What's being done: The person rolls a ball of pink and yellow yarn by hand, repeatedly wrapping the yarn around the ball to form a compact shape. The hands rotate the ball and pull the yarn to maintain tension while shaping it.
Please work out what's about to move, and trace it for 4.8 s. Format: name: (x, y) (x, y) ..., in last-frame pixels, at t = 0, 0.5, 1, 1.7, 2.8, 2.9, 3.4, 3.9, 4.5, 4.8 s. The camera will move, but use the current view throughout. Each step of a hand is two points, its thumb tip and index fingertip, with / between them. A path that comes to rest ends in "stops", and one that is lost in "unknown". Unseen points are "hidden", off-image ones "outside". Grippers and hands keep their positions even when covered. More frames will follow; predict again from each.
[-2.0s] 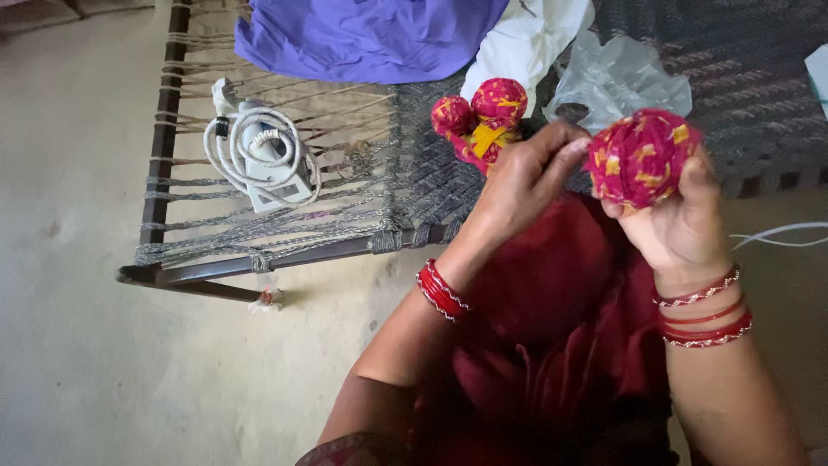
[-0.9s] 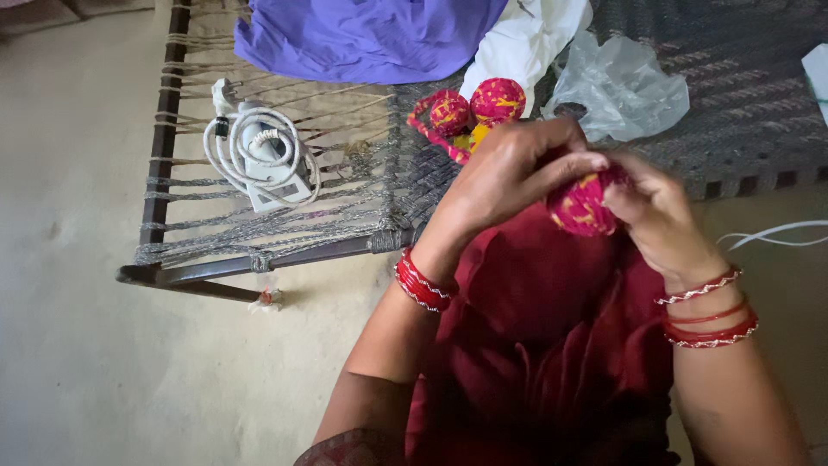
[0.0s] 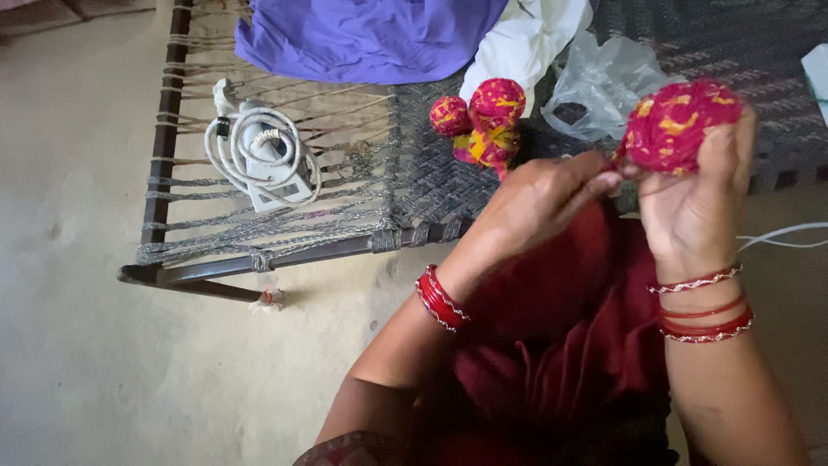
large pink and yellow yarn ball: (683, 127) (616, 155) (598, 200) (602, 172) (646, 140) (648, 135) (631, 144) (590, 195) (616, 167) (629, 152)
pink and yellow yarn strand: (497, 162) (437, 141) (440, 143) (447, 137) (472, 160) (475, 161) (439, 151) (444, 127) (467, 161) (473, 158)
left hand: (613, 182)/(602, 174) (619, 181)/(605, 168) (589, 144)/(590, 143) (601, 185)/(588, 130) (588, 164)/(584, 165) (594, 176)/(588, 175) (617, 192)/(596, 177) (600, 149)/(579, 149) (574, 143)/(584, 137) (576, 154)/(579, 149)
right hand: (717, 141)/(700, 117) (609, 167)/(631, 124) (655, 178)/(593, 164) (669, 148)/(612, 145) (673, 159)/(661, 110) (670, 157)/(673, 106) (616, 154)/(649, 102) (632, 194)/(591, 148) (664, 172)/(620, 118) (668, 161)/(636, 116)

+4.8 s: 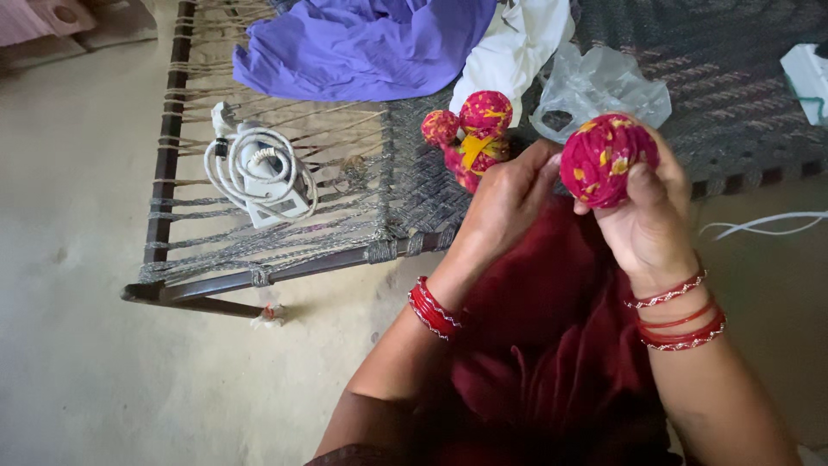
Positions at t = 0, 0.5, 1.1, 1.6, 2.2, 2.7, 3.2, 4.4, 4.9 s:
large pink and yellow yarn ball: (608, 160) (620, 142) (544, 224) (573, 184) (595, 164) (598, 162) (620, 133) (566, 222) (586, 207)
pink and yellow yarn strand: (462, 172) (474, 180) (412, 171) (428, 178) (440, 186) (447, 205) (461, 189) (421, 173) (431, 189)
left hand: (560, 164)/(563, 159) (581, 197)/(565, 197) (536, 196)/(519, 196) (531, 155)/(538, 147) (546, 169)/(550, 165) (550, 186)/(540, 183) (574, 204)/(564, 195) (560, 177)/(554, 179) (569, 210)/(562, 167)
right hand: (644, 168)/(614, 126) (610, 156)/(648, 110) (571, 212)/(537, 180) (610, 170)/(557, 139) (636, 176)/(602, 132) (618, 181)/(624, 124) (606, 147)/(650, 100) (599, 212)/(557, 178) (641, 183)/(594, 170)

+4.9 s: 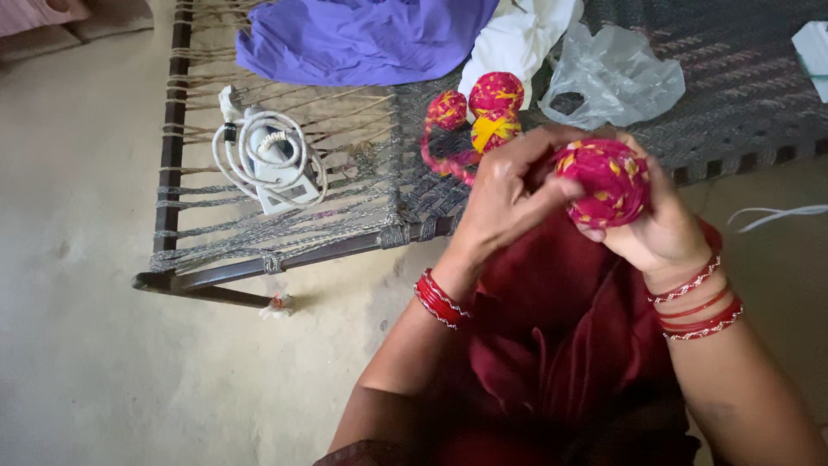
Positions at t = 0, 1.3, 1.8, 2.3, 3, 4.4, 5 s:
large pink and yellow yarn ball: (600, 183) (611, 170) (633, 120) (578, 186) (638, 154) (588, 201) (608, 157)
pink and yellow yarn strand: (441, 166) (440, 158) (483, 167) (397, 151) (456, 162) (450, 129) (438, 132)
left hand: (584, 185)/(577, 141) (553, 144)/(552, 154) (610, 214)/(591, 203) (576, 153)/(566, 154) (583, 152)/(584, 151) (575, 144)/(568, 147) (603, 193)/(579, 118)
right hand: (659, 157)/(608, 145) (650, 191)/(619, 129) (633, 144)/(672, 93) (596, 196)/(579, 144) (690, 164)/(638, 111) (633, 190)/(586, 159) (675, 151)/(610, 122)

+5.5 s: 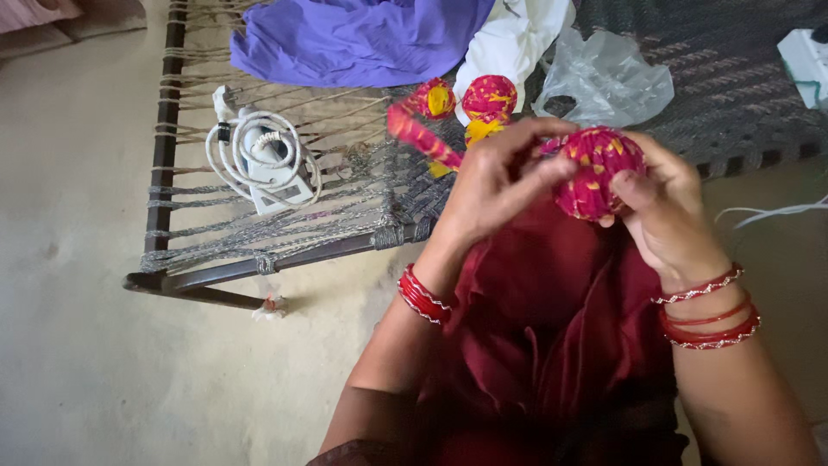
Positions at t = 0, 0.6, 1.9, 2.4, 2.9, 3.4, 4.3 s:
large pink and yellow yarn ball: (598, 173) (622, 150) (627, 172) (654, 121) (582, 201) (621, 193) (609, 146)
pink and yellow yarn strand: (424, 138) (443, 145) (452, 148) (463, 160) (415, 148) (434, 144) (424, 132)
left hand: (569, 169)/(567, 135) (561, 162)/(559, 170) (571, 146)/(576, 145) (605, 196)/(585, 190) (581, 171)/(568, 168) (577, 153)/(578, 158) (605, 195)/(559, 132)
right hand: (623, 174)/(603, 137) (641, 167)/(639, 114) (684, 170)/(625, 137) (655, 141)/(697, 102) (594, 202)/(581, 162) (672, 182)/(617, 153) (646, 156)/(622, 107)

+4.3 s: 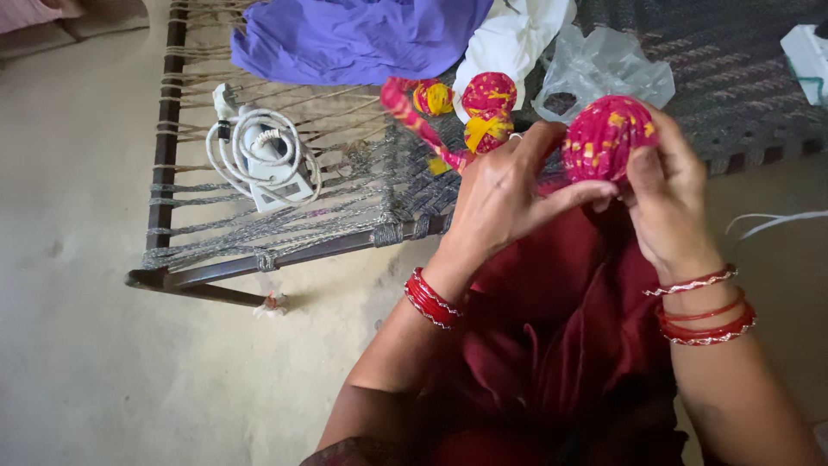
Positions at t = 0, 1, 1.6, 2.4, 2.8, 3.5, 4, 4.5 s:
large pink and yellow yarn ball: (611, 144) (597, 182) (609, 173) (612, 173) (577, 188) (677, 126) (587, 209) (650, 144)
pink and yellow yarn strand: (424, 129) (437, 132) (410, 129) (403, 143) (409, 100) (468, 153) (438, 143) (465, 146)
left hand: (606, 193)/(561, 129) (592, 229)/(565, 166) (569, 186)/(559, 131) (546, 128)/(544, 125) (568, 140)/(555, 133) (614, 201)/(599, 194) (593, 166)/(568, 161) (586, 154)/(589, 146)
right hand: (648, 154)/(624, 104) (589, 228)/(602, 141) (631, 191)/(612, 136) (635, 189)/(611, 134) (580, 205)/(573, 151) (640, 161)/(715, 104) (614, 199)/(577, 162) (717, 152)/(643, 123)

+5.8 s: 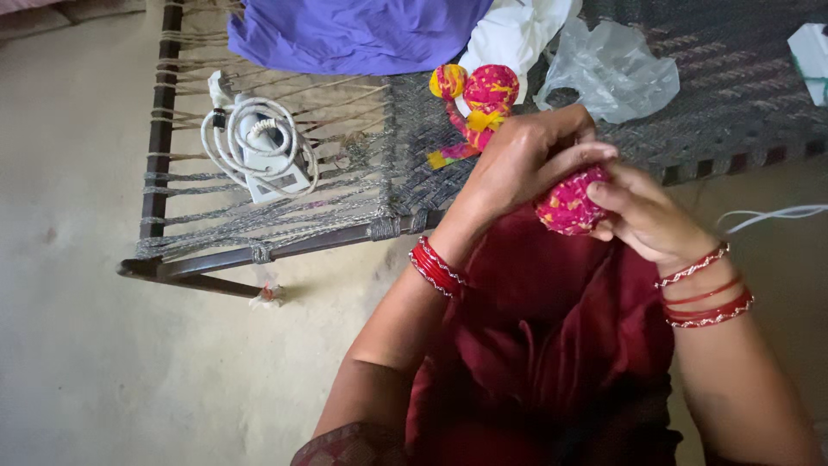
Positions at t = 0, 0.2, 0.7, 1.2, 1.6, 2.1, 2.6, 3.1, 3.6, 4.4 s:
large pink and yellow yarn ball: (573, 197) (576, 206) (607, 170) (626, 129) (611, 123) (617, 73) (620, 47) (561, 180) (577, 149) (621, 109)
pink and yellow yarn strand: (459, 123) (464, 116) (468, 113) (473, 110) (477, 106) (539, 104) (479, 110) (463, 105) (465, 106) (467, 138)
left hand: (610, 152)/(583, 141) (601, 144)/(579, 148) (578, 129)/(587, 112) (611, 174)/(591, 115) (595, 176)/(574, 99) (560, 109)/(564, 90) (586, 141)/(571, 137) (564, 134)/(546, 139) (543, 114)/(549, 112) (578, 164)/(561, 168)
right hand: (596, 186)/(570, 171) (606, 191)/(568, 179) (661, 160)/(600, 135) (666, 144)/(649, 108) (623, 154)/(624, 80) (614, 99)/(621, 26) (576, 79)/outside (579, 167)/(545, 147) (632, 141)/(573, 103) (631, 125)/(650, 70)

